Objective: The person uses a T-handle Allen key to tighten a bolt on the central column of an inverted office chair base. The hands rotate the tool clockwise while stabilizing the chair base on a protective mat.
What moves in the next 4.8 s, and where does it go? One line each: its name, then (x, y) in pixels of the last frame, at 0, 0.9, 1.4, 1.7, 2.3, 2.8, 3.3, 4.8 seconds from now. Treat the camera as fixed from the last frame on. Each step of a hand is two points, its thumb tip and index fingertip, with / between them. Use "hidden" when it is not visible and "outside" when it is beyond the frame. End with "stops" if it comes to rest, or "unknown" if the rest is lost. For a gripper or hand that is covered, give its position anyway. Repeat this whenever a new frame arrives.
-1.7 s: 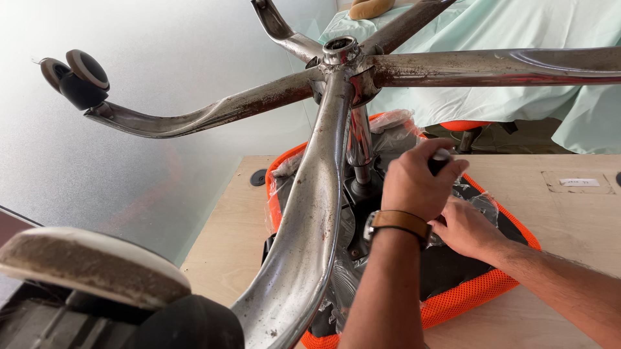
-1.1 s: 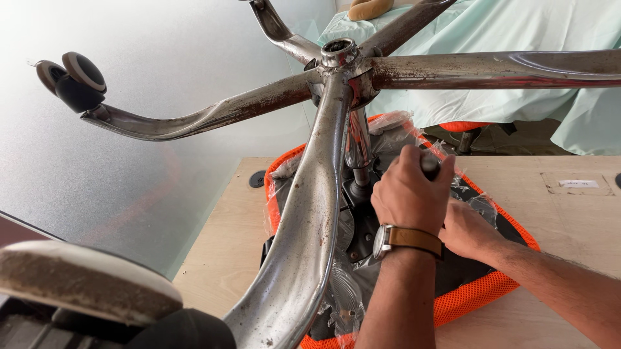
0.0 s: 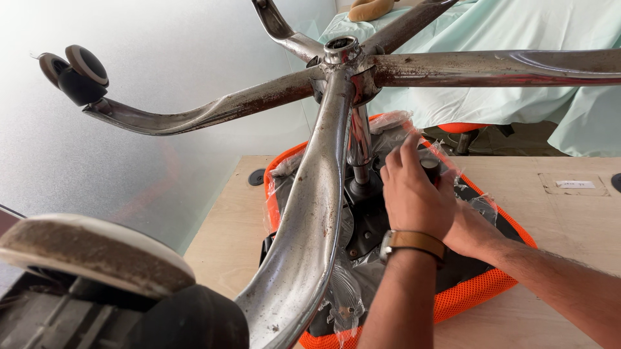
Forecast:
red and black screwdriver: (431, 174) (432, 173) (445, 161) (435, 179) (444, 167) (416, 169) (432, 175) (429, 171)
left hand: (453, 171)/(415, 132) (462, 159)/(436, 136) (465, 160)/(448, 145) (445, 166)/(426, 155) (468, 172)/(430, 166) (456, 166)/(412, 160) (455, 174)/(419, 164) (457, 181)/(416, 168)

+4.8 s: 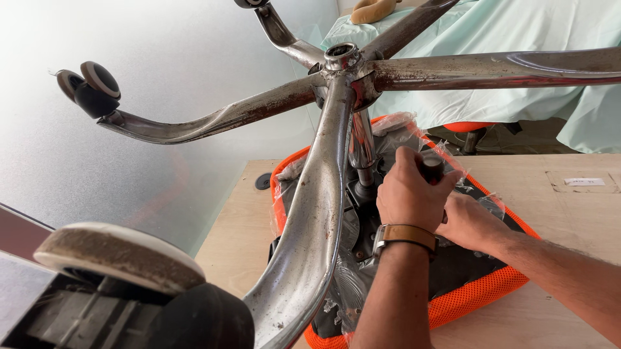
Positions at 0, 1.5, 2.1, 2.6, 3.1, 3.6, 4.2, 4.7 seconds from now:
red and black screwdriver: (431, 170) (457, 171) (420, 179) (431, 185) (452, 186) (452, 188) (447, 194) (453, 196)
left hand: (459, 179)/(418, 167) (468, 190)/(452, 158) (448, 181)/(421, 169) (461, 186)/(432, 177) (485, 190)/(455, 177) (484, 193)/(452, 180) (480, 199)/(448, 184) (488, 199)/(453, 184)
right hand: (423, 225)/(440, 219) (431, 229)/(432, 221) (447, 234)/(443, 229) (474, 220)/(475, 223) (492, 233)/(494, 230) (488, 246)/(478, 233) (492, 234)/(494, 231) (496, 238)/(495, 232)

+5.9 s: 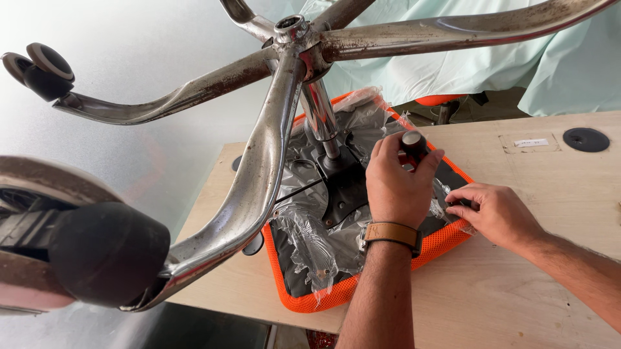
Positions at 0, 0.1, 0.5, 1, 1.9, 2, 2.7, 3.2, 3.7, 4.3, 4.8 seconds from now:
red and black screwdriver: (412, 151) (422, 145) (451, 145) (461, 151) (467, 140) (477, 139) (446, 130) (451, 128) (450, 132) (446, 137) (437, 139)
left hand: (440, 152)/(415, 141) (450, 149)/(425, 136) (478, 153)/(450, 132) (486, 159)/(463, 129) (477, 152)/(461, 110) (503, 144)/(470, 111) (451, 123)/(446, 95) (454, 132)/(446, 97) (462, 125)/(464, 98) (462, 133)/(448, 105) (460, 134)/(436, 117)
right hand: (449, 210)/(450, 201) (448, 211)/(449, 201) (447, 211)/(454, 207) (450, 212)/(463, 210) (452, 212)/(463, 215) (450, 211)/(454, 207) (446, 212)/(450, 211) (445, 210)/(448, 205) (445, 212)/(450, 209) (448, 207)/(446, 205) (448, 210)/(449, 211)

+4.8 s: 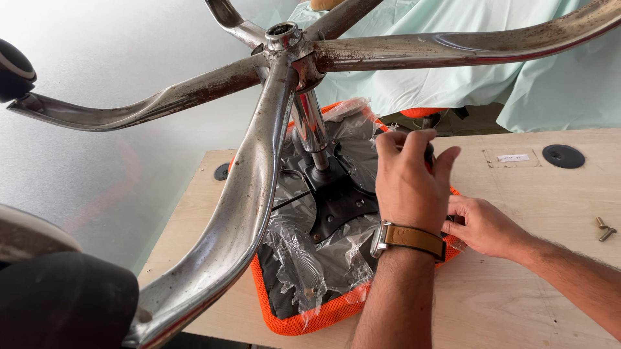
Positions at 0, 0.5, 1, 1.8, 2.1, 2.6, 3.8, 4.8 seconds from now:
red and black screwdriver: (429, 156) (433, 152) (515, 184) (456, 149) (458, 150) (465, 144) (446, 148) (440, 143)
left hand: (452, 152)/(429, 134) (455, 151)/(434, 125) (497, 180)/(440, 126) (459, 150)/(460, 117) (472, 156)/(458, 127) (474, 149)/(462, 119) (464, 145)/(440, 111) (447, 147)/(434, 124)
right hand: (435, 225)/(437, 225) (436, 224)/(431, 224) (443, 223)/(438, 196) (439, 226)/(449, 227) (439, 224)/(451, 226) (440, 219)/(450, 222) (438, 220)/(451, 224) (447, 224)/(457, 231)

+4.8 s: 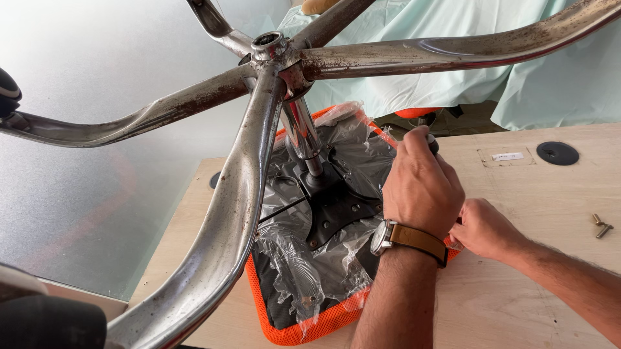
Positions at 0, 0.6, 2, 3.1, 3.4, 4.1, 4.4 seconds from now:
red and black screwdriver: (432, 147) (431, 152) (429, 158) (416, 148) (430, 154) (426, 153) (450, 155)
left hand: (439, 152)/(425, 129) (443, 153)/(424, 125) (442, 155)/(423, 129) (428, 147)/(416, 131) (445, 153)/(425, 129) (434, 151)/(424, 128) (470, 158)/(454, 126)
right hand: (444, 226)/(454, 233) (431, 222)/(443, 230) (431, 226)/(442, 227) (432, 220)/(425, 210) (430, 213)/(435, 216) (436, 228)/(441, 231) (434, 226)/(447, 228)

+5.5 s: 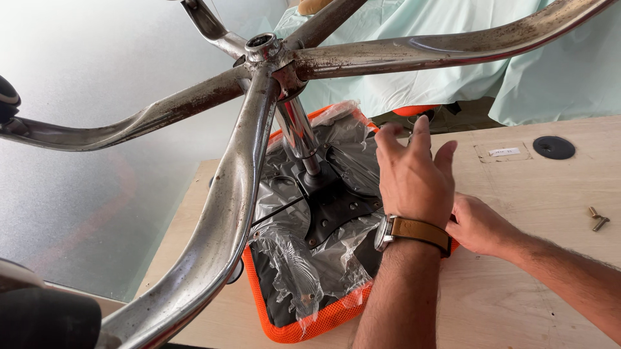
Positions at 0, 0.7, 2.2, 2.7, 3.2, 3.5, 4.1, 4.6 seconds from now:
red and black screwdriver: (430, 152) (423, 160) (442, 151) (425, 151) (418, 156) (416, 150) (402, 164) (419, 161)
left hand: (449, 148)/(421, 123) (455, 161)/(408, 143) (455, 155)/(450, 114) (433, 158)/(410, 107) (442, 159)/(392, 119) (450, 167)/(419, 113) (417, 166)/(393, 141) (437, 158)/(403, 130)
right hand: (431, 220)/(438, 218) (427, 221)/(434, 220) (431, 221)/(435, 223) (431, 220)/(445, 227) (430, 210)/(434, 217) (433, 212)/(435, 216) (428, 212)/(423, 209) (438, 215)/(445, 221)

